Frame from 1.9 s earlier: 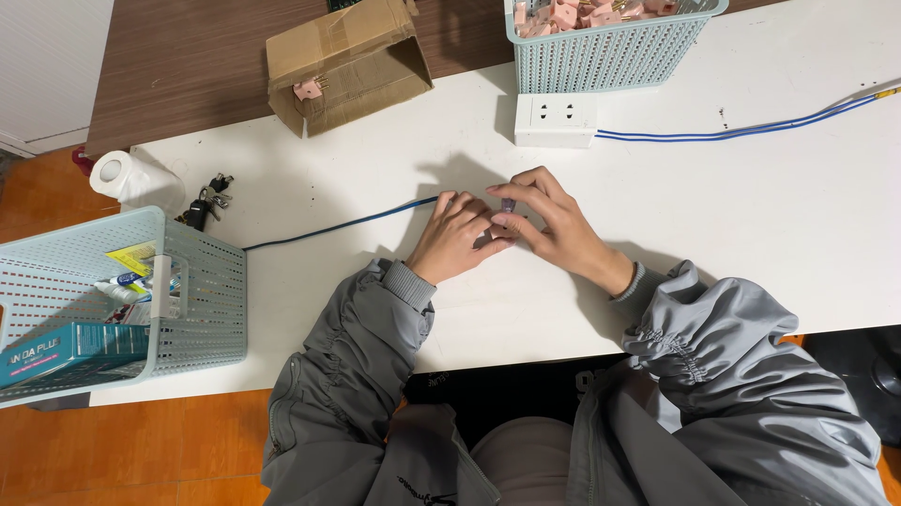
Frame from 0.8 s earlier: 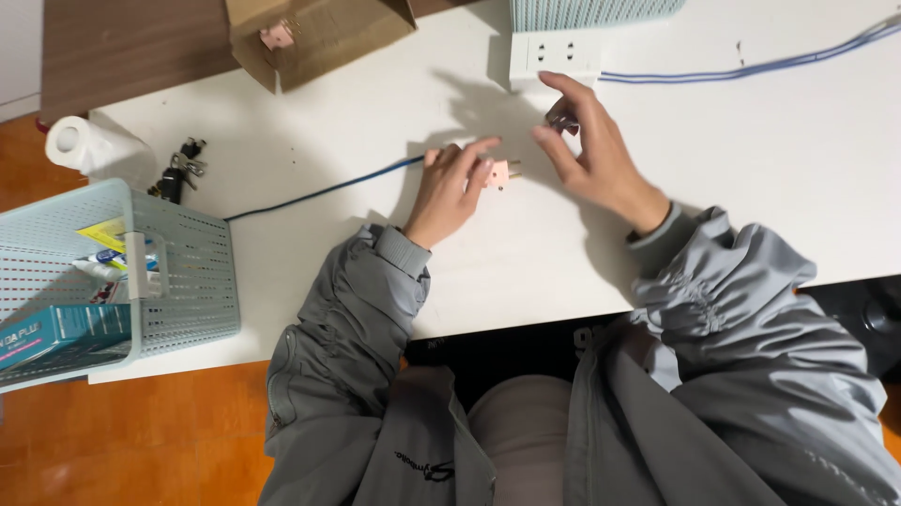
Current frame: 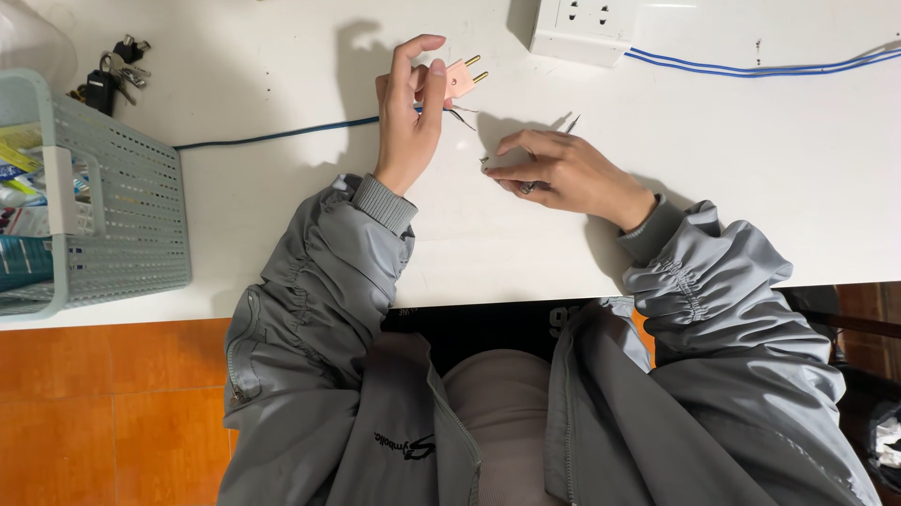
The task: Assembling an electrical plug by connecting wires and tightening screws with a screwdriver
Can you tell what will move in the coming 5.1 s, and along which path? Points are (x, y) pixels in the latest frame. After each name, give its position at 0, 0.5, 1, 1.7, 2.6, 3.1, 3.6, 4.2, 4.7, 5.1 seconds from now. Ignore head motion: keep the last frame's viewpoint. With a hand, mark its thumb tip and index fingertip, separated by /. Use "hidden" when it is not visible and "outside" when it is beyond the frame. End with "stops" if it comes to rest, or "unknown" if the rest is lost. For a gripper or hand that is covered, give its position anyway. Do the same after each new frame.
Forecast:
clear-handled screwdriver: (548, 159) (550, 123) (564, 133) (591, 113) (577, 80) (577, 94) (559, 106) (544, 120) stops
pink plug body with brass pins: (459, 80) (466, 88) (507, 145) (508, 157) (508, 155) stops
pink plug cover: (456, 79) (463, 87) (505, 144) (532, 121) (549, 107) stops
small metal screw: (484, 160) hidden hidden (491, 118) stops
left hand: (438, 67)/(443, 48) (451, 75)/(455, 56) (501, 123)/(505, 100) (478, 121)/(477, 95) (519, 170)/(516, 147) (519, 164)/(518, 144) (520, 152)/(516, 142) (518, 157)/(507, 142) stops
right hand: (506, 185)/(489, 176) (506, 135)/(493, 120) (512, 163)/(517, 134) (537, 143)/(544, 115) (569, 93)/(573, 46) (571, 93)/(581, 45) (565, 103)/(563, 69) (539, 120)/(540, 86) (532, 123)/(533, 92) (534, 126)/(537, 85)

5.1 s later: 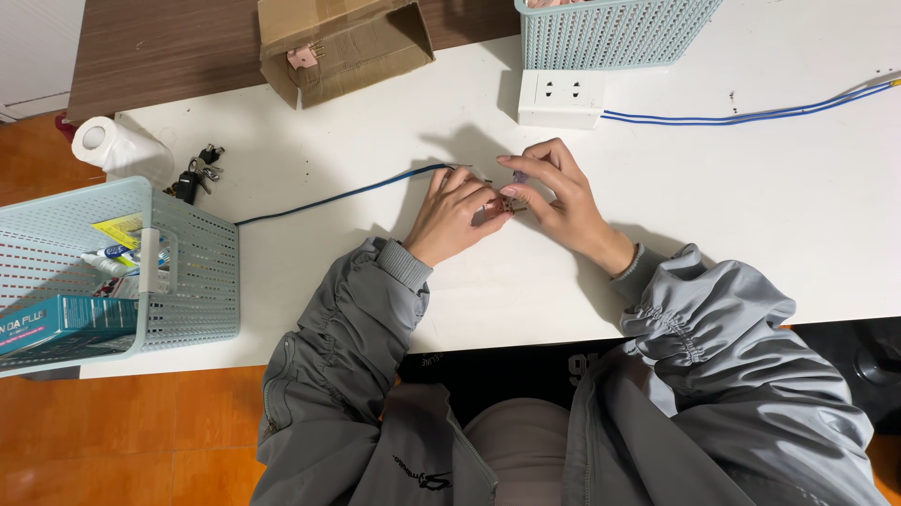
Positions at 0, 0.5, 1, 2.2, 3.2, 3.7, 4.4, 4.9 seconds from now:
clear-handled screwdriver: (517, 181) (515, 178) (513, 186) (571, 139) (548, 135) stops
left hand: (509, 213)/(495, 201) (507, 216)/(497, 200) (509, 217)/(496, 204) (506, 193)/(498, 176) (442, 179)/(428, 172) (446, 167)/(441, 173) (483, 193)/(487, 190) (483, 195)/(487, 195)
right hand: (511, 185)/(506, 153) (510, 187)/(504, 149) (508, 192)/(504, 157) (573, 137)/(591, 95) (563, 145)/(561, 130) (557, 140)/(555, 134) (500, 193)/(498, 179) (500, 195)/(501, 184)

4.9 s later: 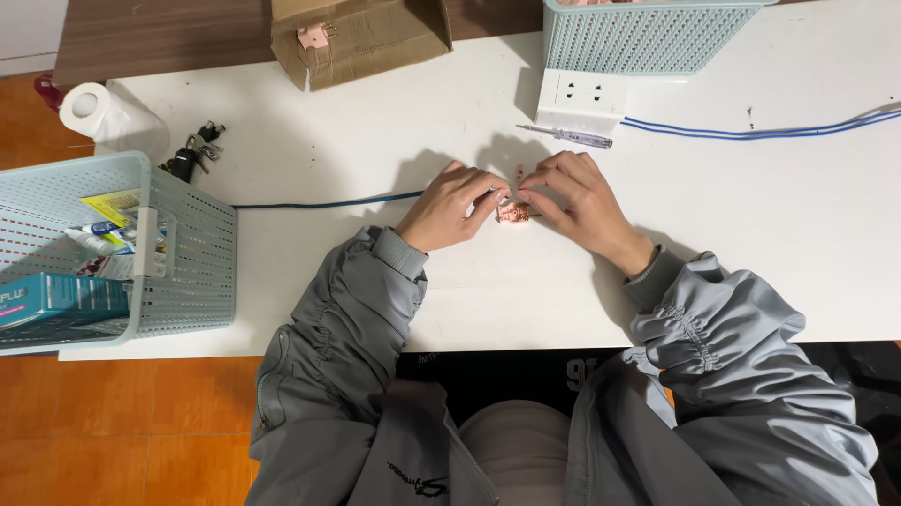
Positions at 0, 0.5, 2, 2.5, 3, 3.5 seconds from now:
left hand: (505, 196)/(508, 195) (505, 197)/(505, 197) (506, 217)/(495, 204) (502, 216)/(501, 207) (500, 216)/(502, 206) (489, 206)/(507, 203)
right hand: (521, 197)/(523, 186) (520, 196)/(519, 184) (528, 215)/(529, 200) (528, 213)/(532, 202) (529, 213)/(535, 202) (525, 218)/(523, 200)

